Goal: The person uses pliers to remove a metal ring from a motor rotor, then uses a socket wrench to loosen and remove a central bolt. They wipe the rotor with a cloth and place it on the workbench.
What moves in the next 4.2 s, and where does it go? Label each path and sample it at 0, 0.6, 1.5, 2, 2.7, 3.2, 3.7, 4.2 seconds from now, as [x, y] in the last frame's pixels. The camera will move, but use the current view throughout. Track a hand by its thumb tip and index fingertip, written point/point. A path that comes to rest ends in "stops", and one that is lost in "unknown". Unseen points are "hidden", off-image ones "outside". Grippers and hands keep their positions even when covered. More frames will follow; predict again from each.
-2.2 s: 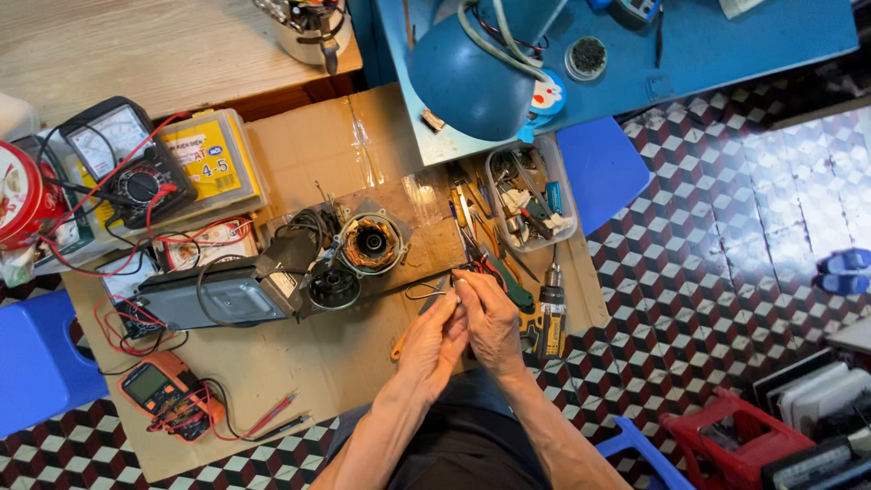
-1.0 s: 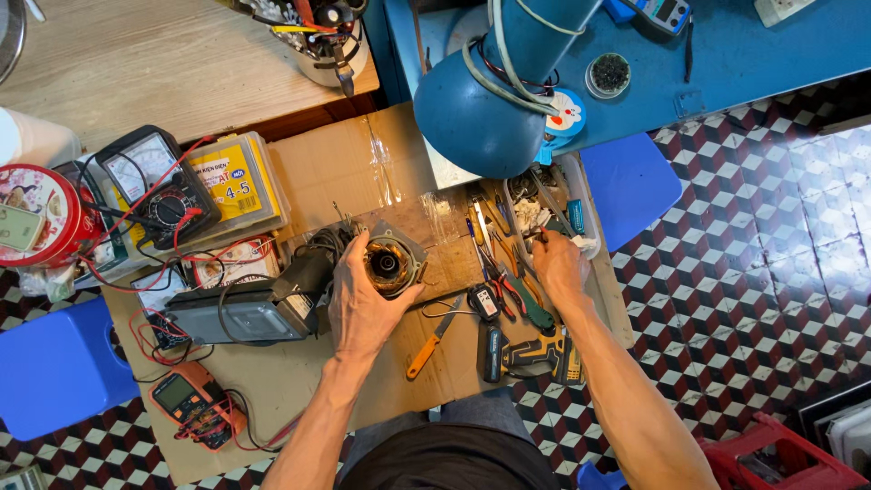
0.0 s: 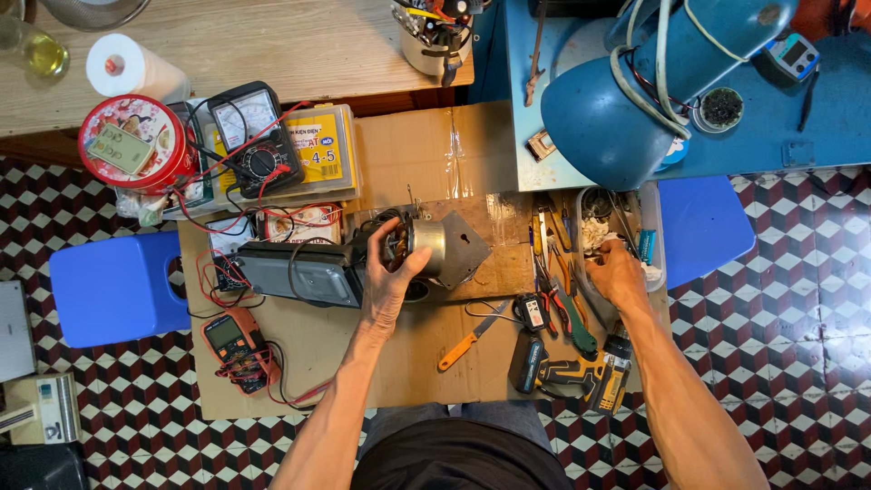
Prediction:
metal rotor with shaft: [603, 255] [635, 282] [645, 288] [516, 294] [490, 274] [492, 275] stops
left hand: [423, 255]/[401, 224] [362, 221]/[400, 216] [363, 230]/[407, 228] [364, 225]/[402, 223] [370, 226]/[404, 224] [384, 227]/[410, 224] [389, 234]/[413, 229] [395, 237]/[416, 231]
right hand: [580, 256]/[602, 238] [639, 288]/[645, 279] [631, 287]/[648, 276] [506, 314]/[526, 277] [482, 293]/[499, 257] [483, 297]/[496, 262] [491, 289]/[501, 266] [490, 288]/[496, 267]

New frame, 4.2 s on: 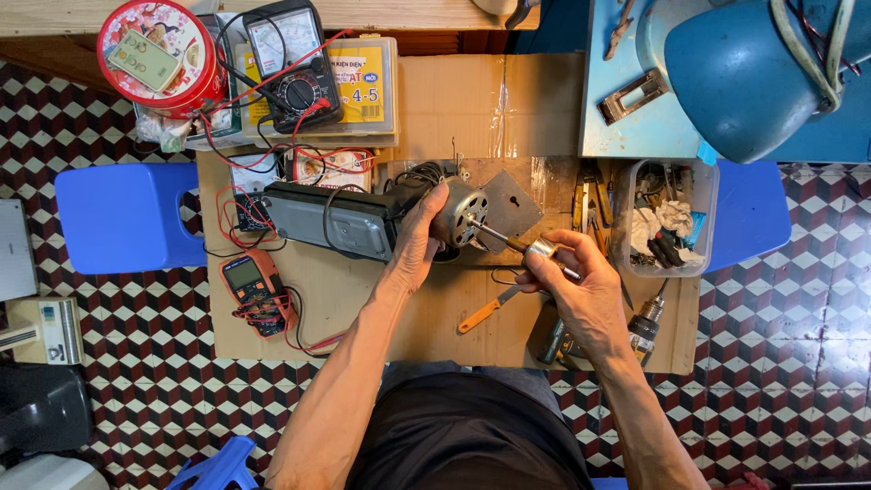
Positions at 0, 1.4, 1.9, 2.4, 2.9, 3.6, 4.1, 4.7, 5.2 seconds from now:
motor housing with copper windings: [459, 212] [464, 212] [467, 213] [467, 212] [466, 212] [468, 215] [465, 213] [499, 234] [496, 233]
metal rotor with shaft: [539, 252] [542, 250] [544, 253] [542, 254] [542, 254] [547, 257] [609, 270] [620, 282] [599, 275]
left hand: [437, 194]/[454, 190] [446, 191]/[461, 189] [451, 191]/[463, 193] [449, 188]/[463, 191] [449, 185]/[461, 191] [451, 192]/[465, 196] [449, 193]/[458, 187] [516, 251]/[498, 199] [511, 262]/[476, 186]
right hand: [538, 259]/[543, 237] [537, 258]/[545, 239] [540, 265]/[547, 241] [540, 267]/[547, 243] [536, 271]/[546, 242] [542, 272]/[552, 246] [609, 277]/[615, 255] [652, 283]/[616, 268] [629, 276]/[602, 267]

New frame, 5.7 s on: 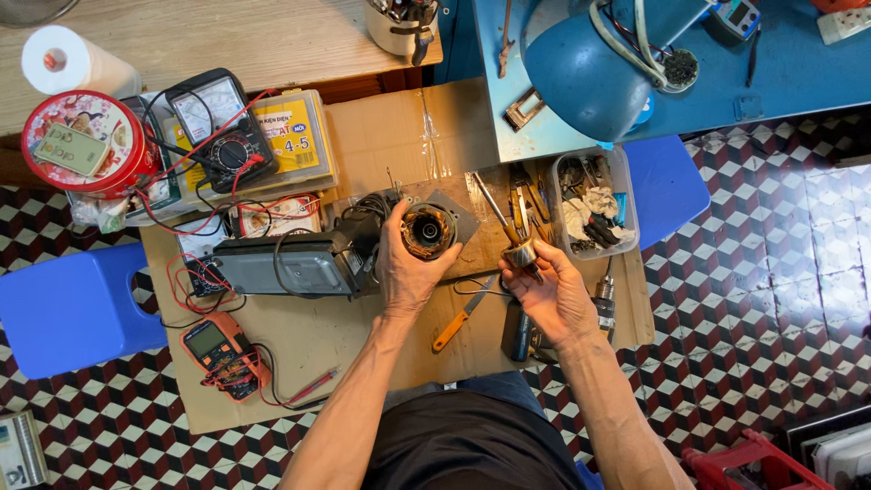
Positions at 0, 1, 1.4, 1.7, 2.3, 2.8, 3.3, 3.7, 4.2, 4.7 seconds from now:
metal rotor with shaft: [519, 253] [490, 278] [478, 272] [456, 265] [461, 274] [470, 279] [496, 286] [574, 280] [595, 265] [698, 298]
left hand: [458, 248]/[404, 200] [456, 270]/[465, 266] [443, 268]/[455, 266] [424, 269]/[436, 264] [431, 276]/[444, 269] [435, 276]/[449, 269] [460, 284]/[471, 276] [512, 261]/[532, 254] [543, 242]/[555, 233] [579, 241]/[577, 230]
right hand: [542, 243]/[522, 245] [499, 284]/[491, 262] [487, 300]/[499, 255] [497, 286]/[497, 257] [490, 289]/[492, 271] [496, 300]/[502, 270] [542, 309]/[550, 272] [558, 302]/[566, 260] [597, 278]/[579, 257] [707, 301]/[686, 292]

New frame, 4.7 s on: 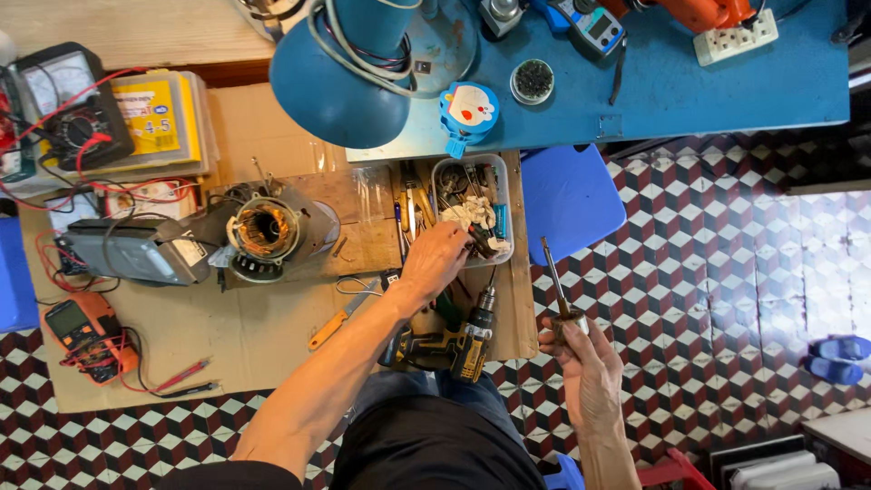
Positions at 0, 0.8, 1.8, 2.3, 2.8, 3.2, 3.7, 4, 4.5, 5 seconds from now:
metal rotor with shaft: [569, 323] [571, 315] [488, 277] [456, 266] [443, 282] [439, 275] [431, 297] [418, 287] [407, 256] [427, 231]
small white cloth: [499, 246] [506, 244] [441, 261] [410, 262] [394, 272] [381, 271] [400, 284] [374, 277] [389, 228] [423, 191]
left hand: [470, 253]/[468, 242] [513, 252]/[505, 231] [429, 242]/[442, 229] [398, 247]/[412, 250] [398, 269]/[413, 244] [381, 275]/[397, 256] [402, 272]/[413, 278] [381, 270]/[392, 267] [380, 216]/[407, 216] [407, 182]/[436, 191]
right hand: [574, 326]/[561, 315] [579, 318]/[566, 308] [491, 279]/[480, 267] [447, 285]/[459, 252] [456, 274]/[440, 286] [438, 284]/[432, 283] [450, 278]/[427, 295] [412, 311]/[419, 264] [471, 216]/[460, 229] [468, 111]/[484, 77]

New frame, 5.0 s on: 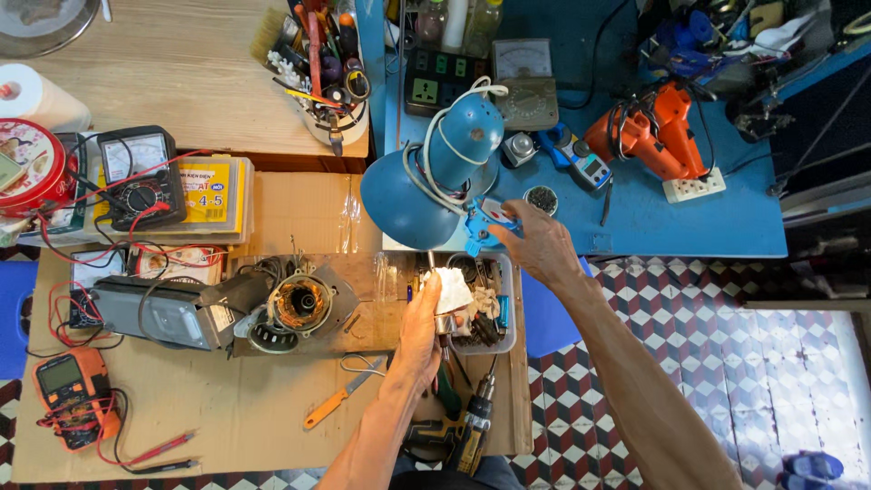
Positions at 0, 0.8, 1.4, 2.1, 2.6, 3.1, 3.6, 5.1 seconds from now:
metal rotor with shaft: [444, 321] [453, 293] [455, 297] [448, 305] [449, 308] [445, 307] [448, 309] [434, 338]
small white cloth: [450, 289] [456, 266] [458, 268] [450, 275] [450, 278] [447, 279] [451, 281] [430, 308]
blue cartoon container lid: [498, 214] [508, 189] stops
left hand: [432, 278]/[454, 287] [439, 257]/[457, 259] [439, 261]/[456, 262] [431, 268]/[448, 267] [430, 270]/[449, 267] [428, 270]/[441, 263] [430, 272]/[445, 266] [413, 305]/[434, 301]
right hand: [489, 226]/[503, 202] [507, 209]/[508, 198] [489, 237]/[482, 221] [508, 249]/[496, 242] [486, 235]/[487, 225] [496, 229]/[493, 231] [507, 232]/[497, 221] [510, 269]/[496, 255]

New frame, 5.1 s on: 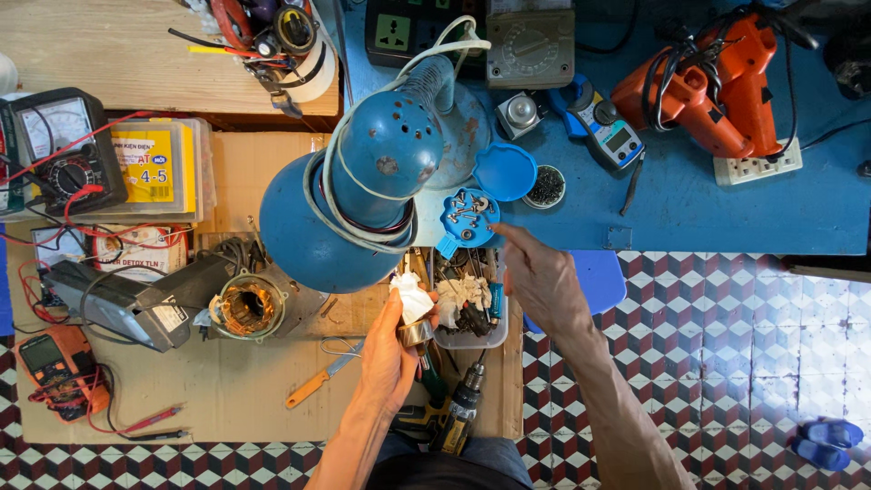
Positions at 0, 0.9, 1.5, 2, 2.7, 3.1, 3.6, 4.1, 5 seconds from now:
metal rotor with shaft: [415, 331] [463, 319] [425, 334] [438, 337] [499, 388] [521, 391] [536, 368] [469, 326] [415, 308]
small white cloth: [412, 295] [391, 309] [397, 304] [387, 311] [420, 317] [459, 292] [482, 286] hidden hidden
left hand: [392, 293]/[419, 287] [386, 311]/[401, 307] [409, 333]/[420, 337] [382, 319]/[395, 308] [417, 311]/[435, 294] [464, 293]/[464, 288] [477, 287]/[485, 256] [437, 308]/[463, 294] [380, 283]/[406, 278]
right hand: [508, 255]/[493, 236] [465, 332]/[468, 295] [411, 356]/[439, 311] [428, 354]/[450, 314] [492, 402]/[511, 368] [518, 404]/[531, 369] [529, 385]/[544, 343] [474, 356]/[490, 303] outside

